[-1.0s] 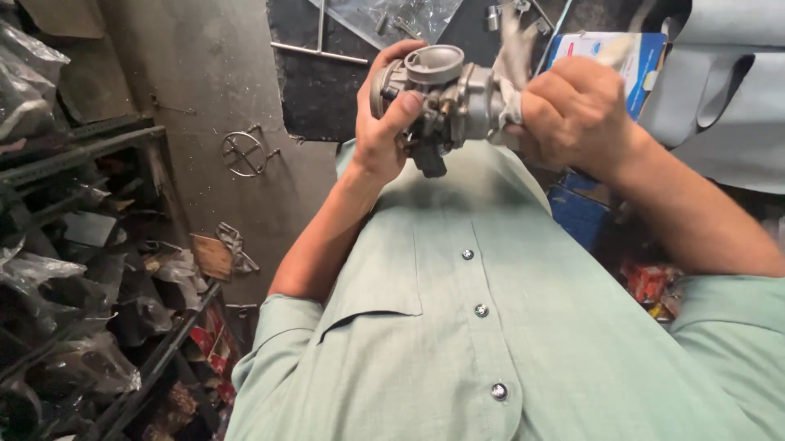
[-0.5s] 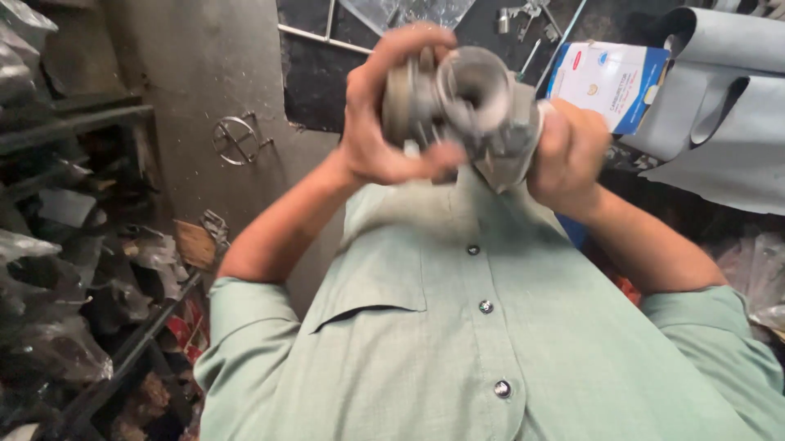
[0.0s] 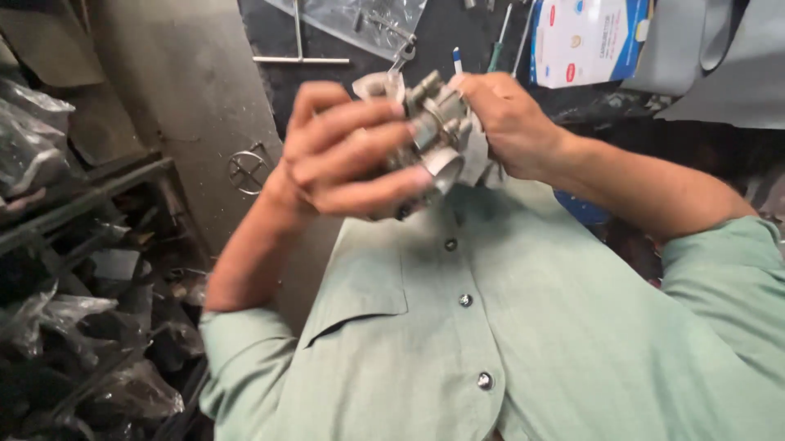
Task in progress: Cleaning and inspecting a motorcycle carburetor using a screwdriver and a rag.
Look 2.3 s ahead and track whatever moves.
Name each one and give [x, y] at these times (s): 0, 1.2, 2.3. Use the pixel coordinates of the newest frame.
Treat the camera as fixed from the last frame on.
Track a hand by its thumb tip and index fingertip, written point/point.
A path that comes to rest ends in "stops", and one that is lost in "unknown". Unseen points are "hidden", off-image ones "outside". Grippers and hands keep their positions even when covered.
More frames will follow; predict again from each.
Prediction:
metal motorcycle carburetor: [423, 135] [368, 128] [309, 159]
dirty white rag: [470, 147] [477, 122] [484, 92]
left hand: [429, 179]/[424, 143] [297, 136]/[357, 53] [277, 126]/[347, 94]
right hand: [471, 107]/[472, 101] [550, 129]/[524, 105] [531, 81]/[526, 86]

